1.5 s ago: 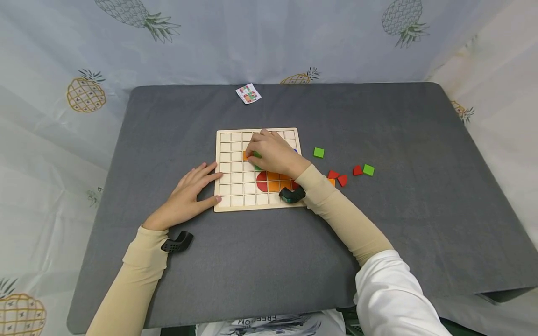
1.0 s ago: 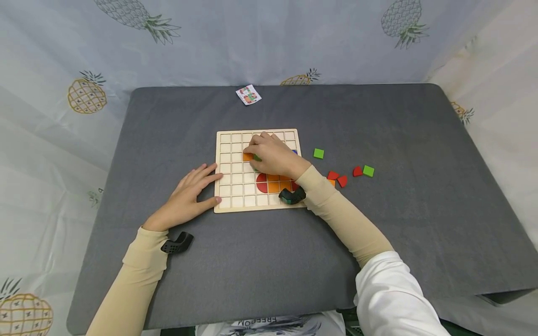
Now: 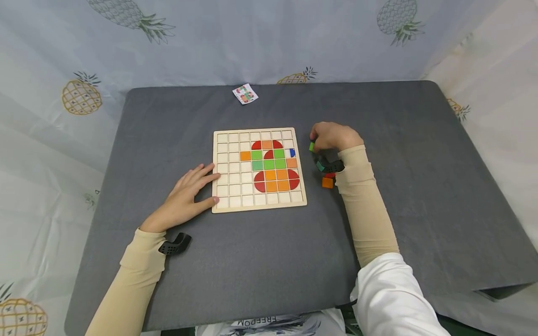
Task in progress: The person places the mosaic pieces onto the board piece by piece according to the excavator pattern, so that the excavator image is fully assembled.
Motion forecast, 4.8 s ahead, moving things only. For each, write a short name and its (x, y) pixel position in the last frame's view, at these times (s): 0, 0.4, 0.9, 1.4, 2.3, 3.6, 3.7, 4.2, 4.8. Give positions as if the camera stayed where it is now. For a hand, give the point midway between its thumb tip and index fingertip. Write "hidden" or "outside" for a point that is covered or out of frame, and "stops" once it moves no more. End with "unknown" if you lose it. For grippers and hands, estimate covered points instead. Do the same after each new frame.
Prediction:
green square tile: (313, 147) (301, 132) (283, 121) (245, 133) (232, 157) stops
red quarter-circle tile: (354, 170) (354, 170) (354, 170) (354, 170) (354, 170) (354, 170) (354, 170) (354, 169) (326, 141)
right hand: (313, 144) (304, 132) (284, 117) (245, 130) (230, 155) (347, 159) (352, 163) (356, 171) (328, 144)

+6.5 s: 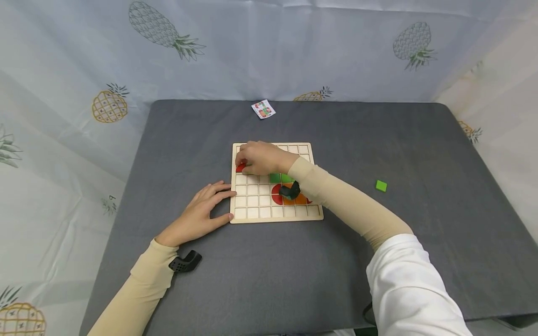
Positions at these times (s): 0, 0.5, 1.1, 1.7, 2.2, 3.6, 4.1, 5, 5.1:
green square tile: (381, 186) (381, 186) (381, 186) (381, 186) (383, 184) (342, 154) (286, 142) (246, 161) (243, 166)
right hand: (238, 170) (239, 170) (277, 150) (362, 163) (386, 177) (341, 157) (284, 144) (247, 168) (245, 172)

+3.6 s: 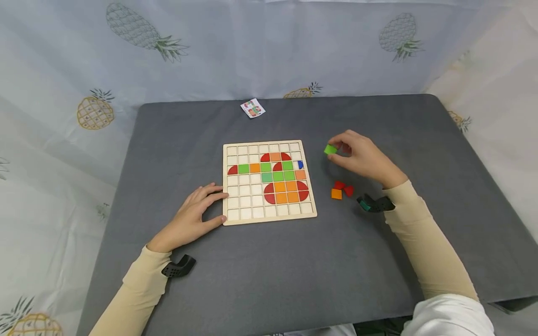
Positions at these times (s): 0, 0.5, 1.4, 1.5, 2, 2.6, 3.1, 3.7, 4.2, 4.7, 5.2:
green square tile: (330, 150) (273, 140) (234, 161) (232, 167) (230, 180) stops
right hand: (331, 153) (271, 143) (235, 169) (234, 172) (231, 183) (231, 183) (226, 182) (239, 171) (281, 160) (336, 174) (335, 193)

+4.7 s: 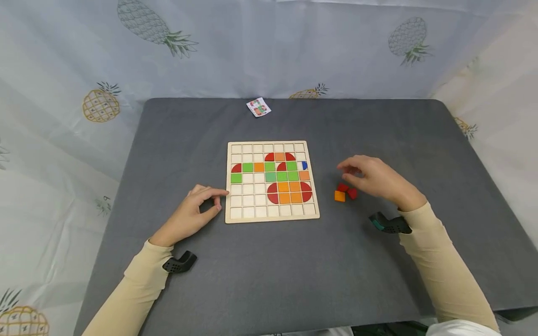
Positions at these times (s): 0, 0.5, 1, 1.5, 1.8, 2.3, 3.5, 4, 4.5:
orange square tile: (340, 196) (339, 194) (333, 178) (312, 161) (304, 155) (282, 147) (243, 177) (234, 188) (234, 189)
red quarter-circle tile: (342, 188) (342, 188) (341, 176) stops
right hand: (342, 176) (340, 195) (334, 181) (315, 164) (305, 157) (282, 150) (240, 179) (235, 191) (235, 193)

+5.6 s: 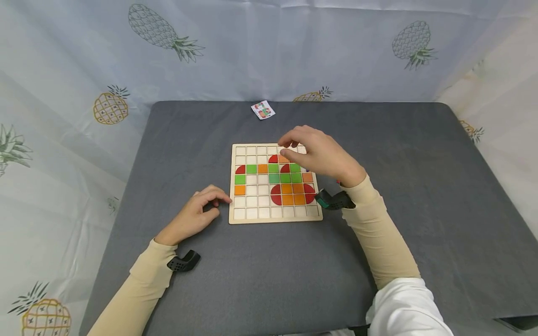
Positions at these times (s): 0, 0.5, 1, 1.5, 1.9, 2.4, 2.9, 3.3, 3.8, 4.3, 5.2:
red quarter-circle tile: (341, 179) (341, 179) (341, 179) (341, 179) (340, 179) (328, 169) (302, 156) (276, 165) (255, 185) (251, 194) (251, 200)
right hand: (280, 151) (310, 150) (343, 163) (343, 174) (340, 181) (328, 171) (301, 160) (273, 170) (251, 188) (246, 197) (246, 201)

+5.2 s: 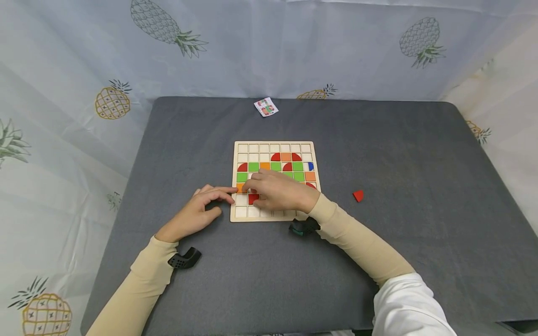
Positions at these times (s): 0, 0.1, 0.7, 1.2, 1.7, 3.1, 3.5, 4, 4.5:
red quarter-circle tile: (358, 196) (358, 196) (358, 196) (358, 196) (358, 196) (352, 193) (351, 193) (343, 186) (301, 177)
right hand: (248, 199) (248, 199) (247, 199) (261, 180) (316, 174) (354, 195) (353, 193) (342, 187) (298, 180)

